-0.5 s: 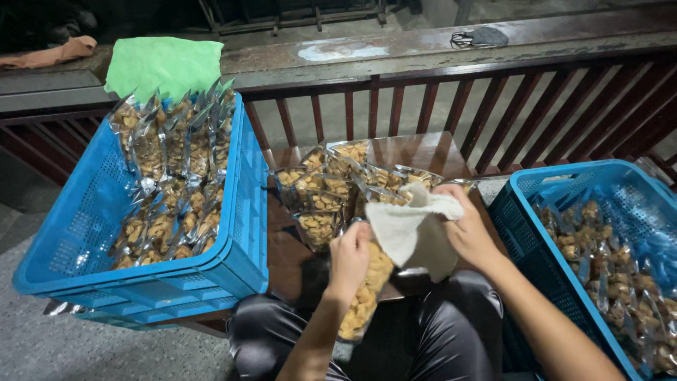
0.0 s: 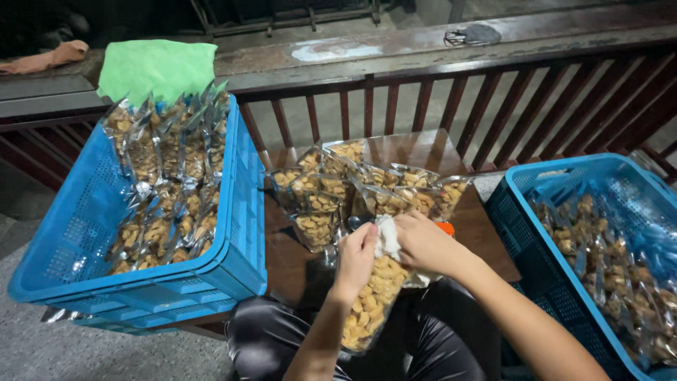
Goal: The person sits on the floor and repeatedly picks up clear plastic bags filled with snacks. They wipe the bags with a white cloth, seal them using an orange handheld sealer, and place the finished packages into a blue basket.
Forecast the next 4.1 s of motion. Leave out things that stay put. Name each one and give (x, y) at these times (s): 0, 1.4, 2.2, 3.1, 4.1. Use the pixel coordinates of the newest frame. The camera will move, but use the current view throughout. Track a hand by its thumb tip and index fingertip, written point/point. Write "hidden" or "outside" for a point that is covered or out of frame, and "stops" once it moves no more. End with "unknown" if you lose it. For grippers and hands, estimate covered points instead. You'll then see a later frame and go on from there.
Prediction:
clear and silver snack bag: (374, 291) (383, 256) (374, 243) (364, 222) (342, 225)
white cloth: (394, 241) (388, 217) (403, 243) (385, 301) (368, 302)
left hand: (377, 230)/(377, 233) (373, 261)/(375, 223) (376, 259)/(368, 238) (321, 213)/(340, 199) (324, 223)/(325, 210)
right hand: (395, 253)/(388, 240) (385, 240)/(389, 206) (382, 276)/(406, 237) (418, 281)/(409, 242) (362, 280)/(385, 243)

